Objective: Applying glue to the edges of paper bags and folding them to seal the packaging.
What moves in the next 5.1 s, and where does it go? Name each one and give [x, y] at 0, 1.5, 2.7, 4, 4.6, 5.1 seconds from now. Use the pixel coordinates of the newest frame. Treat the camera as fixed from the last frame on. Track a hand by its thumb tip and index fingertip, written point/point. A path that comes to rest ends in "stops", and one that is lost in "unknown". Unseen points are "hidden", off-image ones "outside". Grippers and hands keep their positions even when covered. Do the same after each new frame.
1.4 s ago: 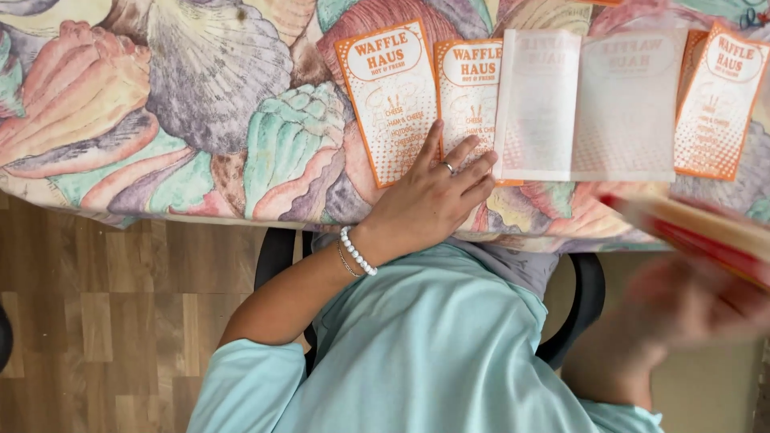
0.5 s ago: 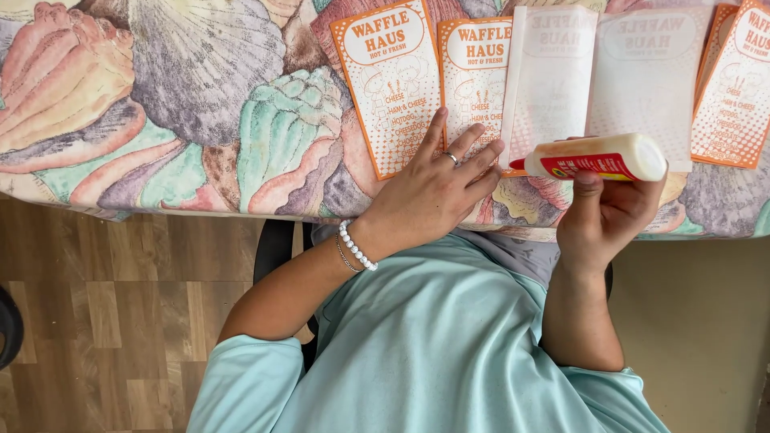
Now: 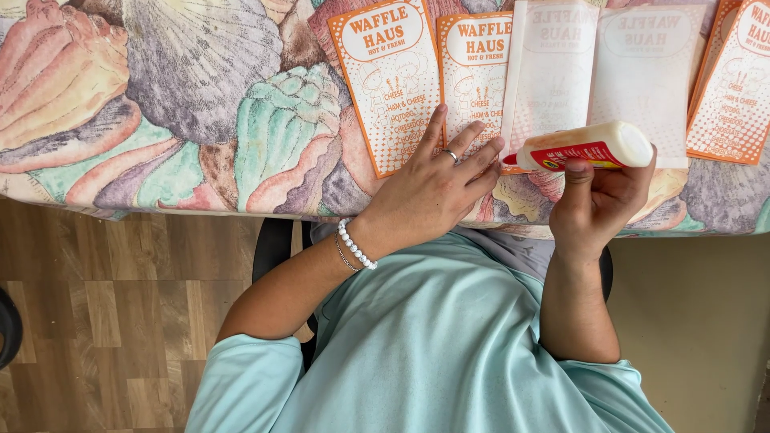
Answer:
white glue bottle with red tip: [584, 148] [708, 158] [721, 162] [592, 46] [562, 1] [714, 65]
right hand: [582, 155]/[608, 146] [712, 162]/[747, 159] [739, 176]/[730, 195] [590, 46]/[610, 38] outside unknown

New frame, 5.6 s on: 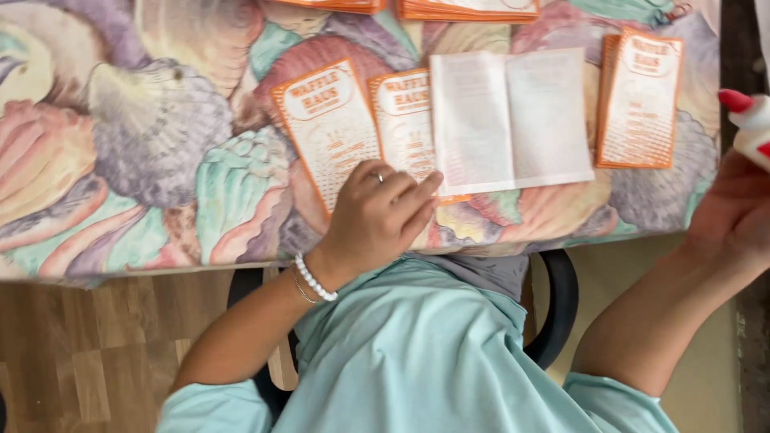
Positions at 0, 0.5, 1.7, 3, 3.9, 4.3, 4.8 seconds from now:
white glue bottle with red tip: [756, 130] [715, 196] [737, 214] stops
orange and white Waffle Haus paper bag: [510, 121] [507, 114] [488, 214] [552, 194] [522, 203] [520, 201] [481, 203]
left hand: [436, 197]/[441, 178] [514, 100]/[542, 34] [483, 152]/[504, 182] [522, 166]/[517, 153] [508, 185]/[508, 179] [499, 184]/[504, 186] [437, 174]/[433, 170]
right hand: outside [715, 202]/[740, 215] [537, 204]/[544, 173] [584, 190]/[708, 122] [556, 179]/[681, 124] [527, 210]/[546, 168] [752, 177]/[727, 170]

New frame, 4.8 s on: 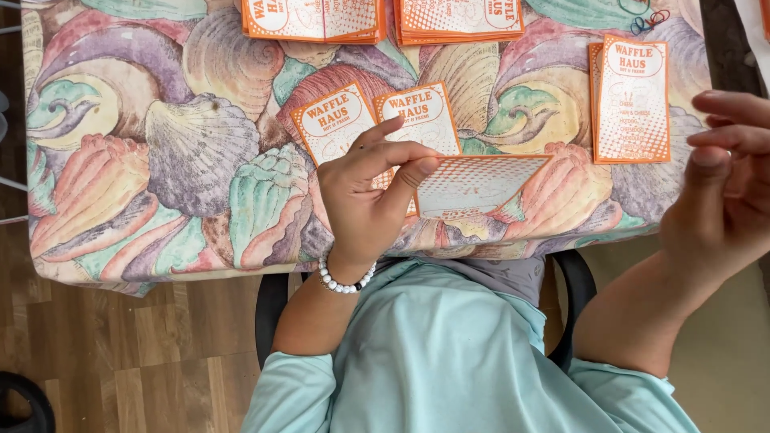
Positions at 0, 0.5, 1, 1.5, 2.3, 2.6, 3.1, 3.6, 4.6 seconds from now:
orange and white Waffle Haus paper bag: [475, 185] [486, 191] [517, 197] [502, 203] [516, 169] [522, 173] [522, 175] [518, 171] [511, 186]
left hand: [432, 155]/[429, 154] [446, 172]/[444, 171] [502, 188]/[495, 186] [503, 217]/[481, 183] [435, 143]/[435, 142] [444, 152]/[440, 148] [433, 151]/[431, 152] [442, 154]/[442, 154] [423, 165]/[421, 164]
right hand: [712, 142]/[697, 142] [529, 161]/[613, 103] [549, 172]/[657, 118] [527, 186]/[606, 124] [569, 161]/[640, 94] [596, 150]/[667, 96] [599, 143]/[687, 94] [594, 175]/[663, 95] [585, 157]/[659, 121]

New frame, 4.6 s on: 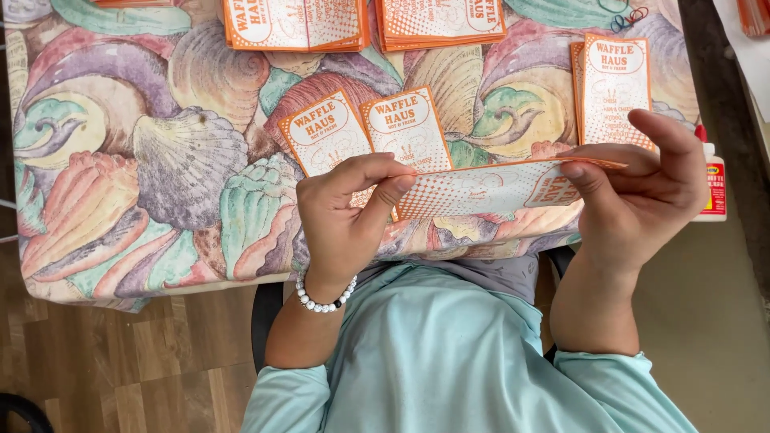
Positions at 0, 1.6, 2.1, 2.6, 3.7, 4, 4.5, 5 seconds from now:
orange and white Waffle Haus paper bag: [496, 190] [486, 177] [501, 191] [528, 162] [631, 84] [625, 89] stops
orange and white Waffle Haus paper bag: [408, 135] [408, 135] [408, 135] [408, 135] [423, 147] [419, 138] [472, 136] [459, 135]
left hand: [407, 173]/[405, 172] [412, 172]/[414, 173] [407, 180]/[405, 181] [326, 150]/[336, 169] [465, 203]/[448, 162] [439, 201]/[436, 196] [489, 177]/[493, 170] [486, 177]/[484, 153]
right hand: [568, 157]/[639, 119] [640, 116]/[607, 124] [646, 154]/[689, 58] [602, 113]/[677, 64] [655, 87]/[687, 53] [662, 88]/[713, 56] [505, 173]/[519, 133] [511, 165]/[511, 138]

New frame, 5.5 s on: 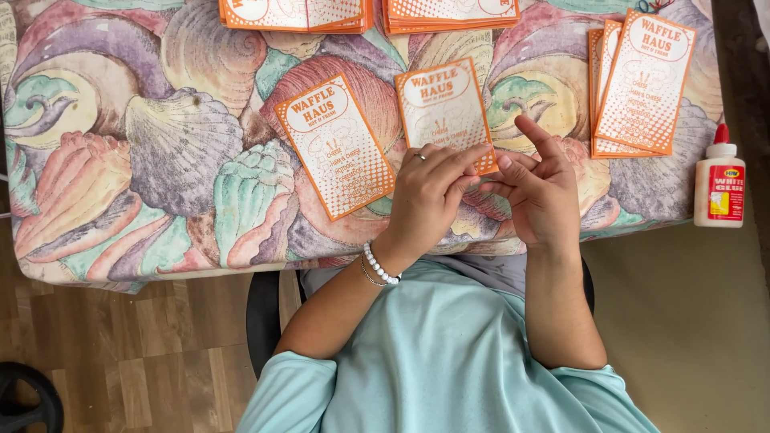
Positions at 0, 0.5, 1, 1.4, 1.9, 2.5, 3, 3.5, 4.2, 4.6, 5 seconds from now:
white glue bottle with red tip: [719, 188] [719, 188] [719, 188] [719, 188] [719, 188] [714, 173] hidden hidden [473, 169] [573, 186] [497, 184]
orange and white Waffle Haus paper bag: [445, 121] [437, 125] [435, 130] [479, 114] [491, 111] stops
left hand: [479, 172]/[491, 146] [471, 171]/[480, 149] [456, 163]/[463, 137] [428, 174]/[435, 156] [430, 210]/[430, 176] [425, 234]/[427, 183] [425, 238]/[426, 192] [430, 235]/[428, 192] [421, 238]/[426, 196] stops
right hand: [505, 161]/[520, 123] [488, 166]/[506, 125] [488, 171]/[533, 129] [557, 158]/[579, 135] [499, 159]/[494, 145] [683, 183]/[731, 151] unknown

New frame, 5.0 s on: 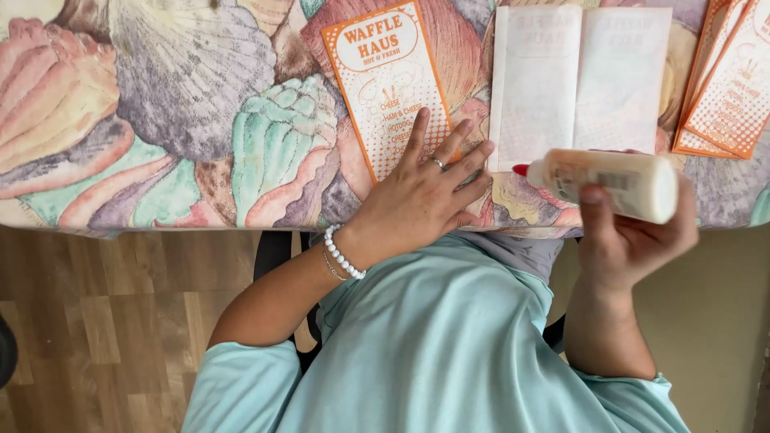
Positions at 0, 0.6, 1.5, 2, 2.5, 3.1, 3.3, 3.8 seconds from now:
white glue bottle with red tip: [604, 183] [568, 162] [603, 164] [683, 166] [733, 167] [620, 147] [571, 134] [570, 96]
right hand: [597, 190]/[666, 175] [563, 163]/[595, 160] [604, 162]/[637, 149] [681, 165]/[743, 169] [750, 161]/[763, 158] [627, 155]/[646, 156] [569, 134]/[595, 134] [571, 96]/[595, 104]

